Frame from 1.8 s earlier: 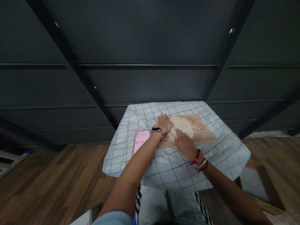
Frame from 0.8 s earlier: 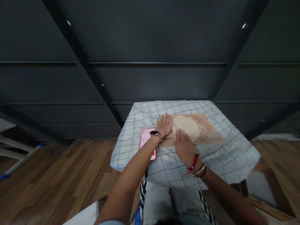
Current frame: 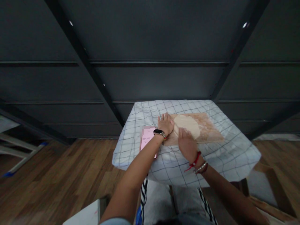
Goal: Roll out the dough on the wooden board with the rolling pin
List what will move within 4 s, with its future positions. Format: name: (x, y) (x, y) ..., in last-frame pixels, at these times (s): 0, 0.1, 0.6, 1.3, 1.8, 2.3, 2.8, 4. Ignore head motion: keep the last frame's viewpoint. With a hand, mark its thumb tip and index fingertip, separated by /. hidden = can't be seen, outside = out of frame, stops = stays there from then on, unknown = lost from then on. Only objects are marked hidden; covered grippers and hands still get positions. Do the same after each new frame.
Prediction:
right hand: (181, 137)/(180, 129) (179, 138)/(178, 129) (181, 138)/(179, 129) (182, 136)/(179, 130) (183, 134)/(181, 129) (182, 135)/(181, 128) (186, 130)/(185, 125) (184, 134)/(184, 128)

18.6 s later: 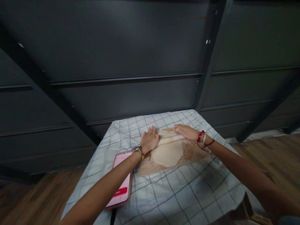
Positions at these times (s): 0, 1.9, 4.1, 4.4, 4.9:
left hand: (156, 136)/(155, 129) (161, 135)/(158, 129) (164, 135)/(161, 128) (162, 132)/(158, 126) (164, 135)/(157, 130)
right hand: (176, 130)/(173, 127) (181, 118)/(175, 114) (175, 136)/(171, 129) (174, 131)/(169, 128) (174, 135)/(172, 132)

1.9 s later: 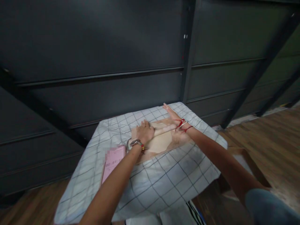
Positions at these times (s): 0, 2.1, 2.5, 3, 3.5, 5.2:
wooden rolling pin: (163, 130) (159, 128) (159, 130) (161, 130) (161, 133) (155, 140)
left hand: (151, 127)/(148, 122) (154, 126)/(150, 120) (151, 124)/(147, 119) (154, 126)/(146, 123) (155, 129)/(152, 126) (145, 136)/(144, 136)
right hand: (166, 108)/(161, 105) (163, 126)/(160, 121) (162, 122)/(158, 120) (162, 126)/(162, 124) (162, 129)/(161, 128) (159, 138)/(156, 136)

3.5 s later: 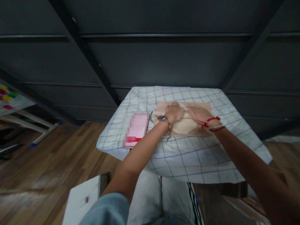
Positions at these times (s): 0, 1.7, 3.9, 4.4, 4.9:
wooden rolling pin: (185, 116) (178, 120) (178, 128) (178, 123) (179, 123)
left hand: (182, 109)/(178, 106) (169, 112)/(167, 112) (172, 114)/(171, 105) (173, 115)/(173, 107) (175, 114)/(173, 105)
right hand: (189, 111)/(187, 111) (183, 119)/(179, 117) unknown

